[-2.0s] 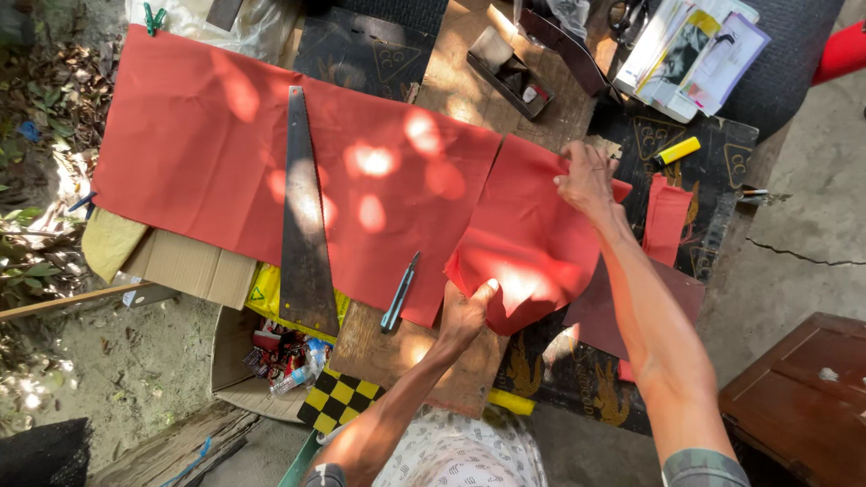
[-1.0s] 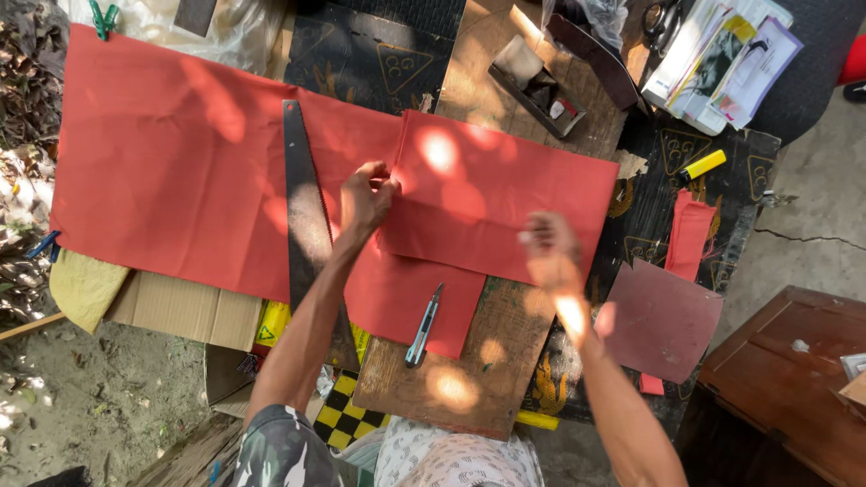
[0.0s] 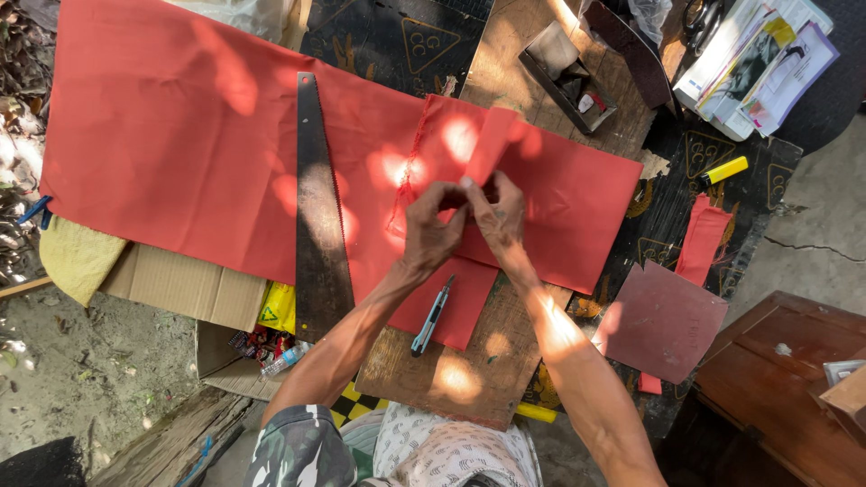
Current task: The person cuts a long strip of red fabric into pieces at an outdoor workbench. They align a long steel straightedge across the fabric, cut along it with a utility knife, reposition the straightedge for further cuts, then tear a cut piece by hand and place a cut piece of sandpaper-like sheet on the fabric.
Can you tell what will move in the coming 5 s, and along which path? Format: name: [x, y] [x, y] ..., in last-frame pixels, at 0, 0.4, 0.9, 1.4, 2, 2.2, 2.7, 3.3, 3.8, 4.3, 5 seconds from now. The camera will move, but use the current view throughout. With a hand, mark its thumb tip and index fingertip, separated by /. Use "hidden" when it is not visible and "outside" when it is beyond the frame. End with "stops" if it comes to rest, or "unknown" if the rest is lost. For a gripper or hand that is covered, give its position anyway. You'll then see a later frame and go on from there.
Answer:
folded red fabric strip: [525, 193] [564, 211] [640, 246] [637, 248] [608, 226] [592, 224] [576, 216] [576, 217] [571, 213] stops
left hand: [470, 205]/[462, 192] [424, 159]/[407, 152] [448, 178]/[444, 165] [465, 179]/[460, 164] [423, 166]/[420, 159] [429, 172]/[420, 155] [436, 172]/[428, 158] [420, 166]/[418, 153] [419, 164]/[422, 170] [419, 167]/[425, 169] [417, 163]/[420, 162]
right hand: [472, 180]/[474, 187] [669, 238]/[674, 226] [848, 310]/[851, 300] [815, 305]/[824, 302] [769, 267]/[779, 266] [531, 223]/[532, 219] [444, 162]/[446, 163] [438, 168]/[445, 162] [429, 167]/[435, 166] [434, 166]/[438, 170] [438, 182]/[445, 164]

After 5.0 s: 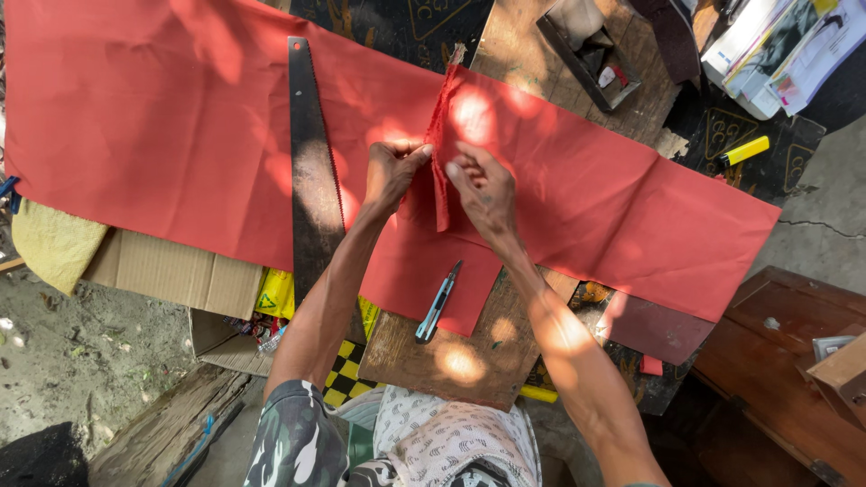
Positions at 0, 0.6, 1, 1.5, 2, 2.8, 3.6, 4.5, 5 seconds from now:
maroon sandpaper-like sheet: [656, 327] [656, 327] [656, 327] [656, 327] [656, 330] outside [498, 165] [492, 159] [490, 157]
left hand: [429, 147]/[433, 145] [450, 155]/[441, 140] [477, 156]/[471, 163] [465, 166]/[462, 174] [465, 178]/[459, 175] [448, 174]/[442, 173] [428, 165]/[427, 158] [421, 166]/[416, 158] [415, 168]/[411, 159]
right hand: [454, 169]/[461, 148] [782, 293]/[802, 295] [781, 296]/[752, 292] [729, 357]/[760, 358] [691, 352]/[724, 358] outside [552, 130]/[563, 112] [542, 139]/[561, 115] [538, 137]/[557, 115]

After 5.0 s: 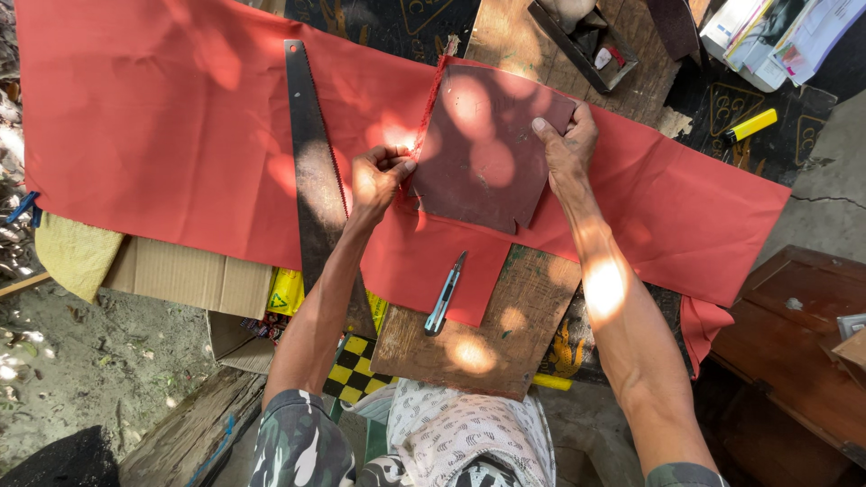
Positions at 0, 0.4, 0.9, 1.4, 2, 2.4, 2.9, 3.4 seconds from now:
maroon sandpaper-like sheet: [489, 146] [488, 147] [500, 155] [505, 155] [504, 154] [511, 154] [650, 229] [625, 197]
left hand: [413, 160]/[408, 151] [415, 177]/[407, 166] [441, 187]/[431, 185] [463, 178]/[449, 173] [456, 177]/[447, 165] [474, 189]/[463, 176] [638, 243]/[632, 202] [585, 197]/[579, 185]
right hand: [533, 121]/[550, 98] [534, 199]/[554, 163] [534, 222]/[549, 191] [571, 225]/[560, 197] [574, 225]/[561, 196] [586, 212]/[583, 180] [751, 221]/[763, 202] [657, 238]/[663, 231]

